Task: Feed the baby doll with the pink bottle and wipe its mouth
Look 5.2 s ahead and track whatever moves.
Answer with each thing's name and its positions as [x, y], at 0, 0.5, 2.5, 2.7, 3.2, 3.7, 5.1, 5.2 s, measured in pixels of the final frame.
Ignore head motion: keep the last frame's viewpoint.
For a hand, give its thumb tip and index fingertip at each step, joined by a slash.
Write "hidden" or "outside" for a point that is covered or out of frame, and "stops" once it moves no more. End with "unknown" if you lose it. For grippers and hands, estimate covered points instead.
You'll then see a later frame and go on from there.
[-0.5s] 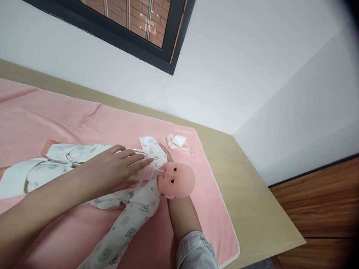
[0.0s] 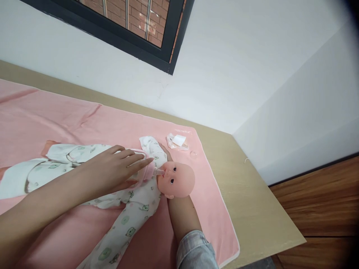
baby doll in white patterned pajamas: [126, 191] [115, 178] [123, 185] [124, 187] [123, 187] [124, 188] [121, 185] [121, 185]
pink baby bottle: [141, 169] [117, 133] [93, 130] stops
white tissue: [179, 140] [179, 140] [179, 140] [179, 140] [179, 140] [179, 140] [182, 155] [178, 160]
left hand: [135, 175]/[153, 163] [125, 139]/[125, 122] [184, 158]/[181, 165] [184, 164]/[181, 168] [186, 164]/[181, 169] [185, 165]/[184, 168] [178, 152]/[184, 140] [175, 159]/[182, 147]
right hand: [167, 193]/[170, 191] [172, 195]/[170, 190] [161, 184]/[170, 170] unknown

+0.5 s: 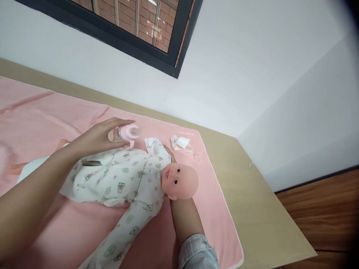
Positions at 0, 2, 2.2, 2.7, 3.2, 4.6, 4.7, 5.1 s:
baby doll in white patterned pajamas: [121, 177] [128, 185] [128, 186] [127, 186] [129, 187] [126, 184] stops
pink baby bottle: [125, 134] [102, 131] stops
white tissue: [183, 142] [183, 142] [183, 142] [183, 142] [183, 142] [186, 156] [182, 161] [167, 167]
left hand: [131, 139]/[132, 123] [188, 160]/[185, 167] [188, 165]/[184, 169] [189, 166]/[184, 170] [189, 167]/[187, 170] [182, 153]/[188, 142] [179, 160]/[186, 149] [168, 172]/[166, 169]
right hand: [175, 196]/[173, 191] [165, 184]/[173, 171] unknown

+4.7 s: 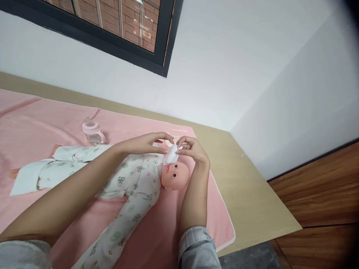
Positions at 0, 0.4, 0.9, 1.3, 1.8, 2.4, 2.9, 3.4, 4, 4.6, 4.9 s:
white tissue: [172, 154] [158, 160] [152, 149] [157, 159] [164, 172] [163, 170] [164, 167] [165, 165] [166, 168] [164, 167] [164, 173]
left hand: [168, 152]/[176, 143] [158, 164]/[157, 162] [157, 151]/[157, 150] [161, 159]/[147, 161] [160, 168]/[155, 172] [158, 167]/[157, 172] [159, 164]/[162, 168] [158, 161]/[166, 165] [159, 163]/[168, 167] [159, 162]/[166, 164] [160, 170]/[163, 172]
right hand: [177, 154]/[179, 147] [170, 159]/[169, 155] [161, 150]/[156, 148] [181, 143]/[178, 139] [178, 148]/[175, 146] stops

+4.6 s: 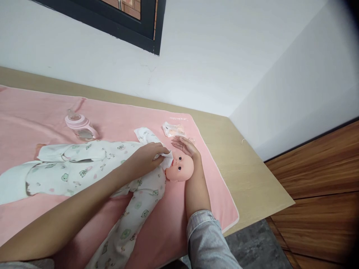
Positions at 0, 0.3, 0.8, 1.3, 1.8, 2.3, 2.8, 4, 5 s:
white tissue: [167, 160] [167, 166] [166, 162] [167, 158] [168, 156] [170, 161] [169, 155] [178, 131] [174, 129]
left hand: [161, 156]/[169, 157] [163, 164]/[167, 166] [163, 161]/[163, 163] [161, 156]/[168, 158] [157, 154]/[169, 157] [162, 159]/[170, 164] [160, 156]/[169, 157] [102, 113]/[105, 107] unknown
right hand: [179, 138]/[177, 138] [179, 138]/[177, 138] [179, 137]/[177, 137] [179, 137]/[177, 138] [179, 138]/[176, 138] [179, 137]/[177, 137] [180, 137]/[177, 137] [183, 133]/[180, 132] [192, 131]/[189, 128]

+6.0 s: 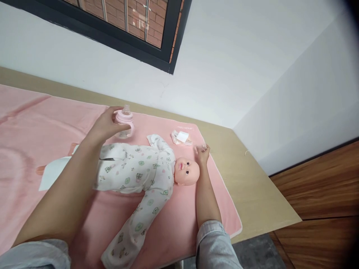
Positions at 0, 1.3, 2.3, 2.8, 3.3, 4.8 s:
pink baby bottle: [125, 123] [165, 143] [199, 146] stops
clear bottle cap: [201, 149] [176, 137] [205, 141] stops
left hand: [131, 126]/[124, 109] [166, 150]/[167, 126] [138, 204]/[146, 221] unknown
right hand: [198, 147]/[205, 143] [160, 149]/[178, 123] [198, 145]/[210, 136] [208, 148]/[215, 145] stops

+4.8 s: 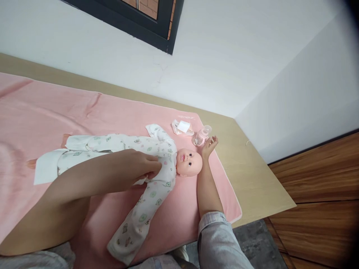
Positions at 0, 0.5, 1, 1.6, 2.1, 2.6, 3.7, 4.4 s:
pink baby bottle: [200, 137] [201, 136] [205, 132] [174, 131] [164, 135] [124, 110] [101, 120] [100, 120]
clear bottle cap: [206, 131] [207, 130] [215, 127] [190, 122] [184, 127] [218, 124] [200, 141] [200, 142]
right hand: [211, 138]/[215, 136] [200, 134]/[212, 126] [206, 129]/[223, 121] [176, 133]/[204, 110] [170, 137]/[193, 114] [210, 124]/[227, 118] [197, 140]/[206, 134] [206, 137]/[202, 134]

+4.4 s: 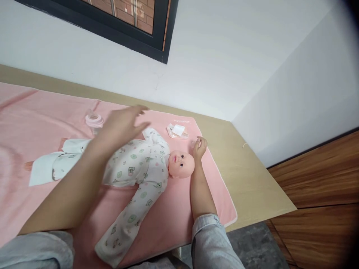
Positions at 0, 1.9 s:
baby doll in white patterned pajamas: [125, 164] [113, 158]
left hand: [151, 120]/[146, 111] [193, 150]/[183, 153]

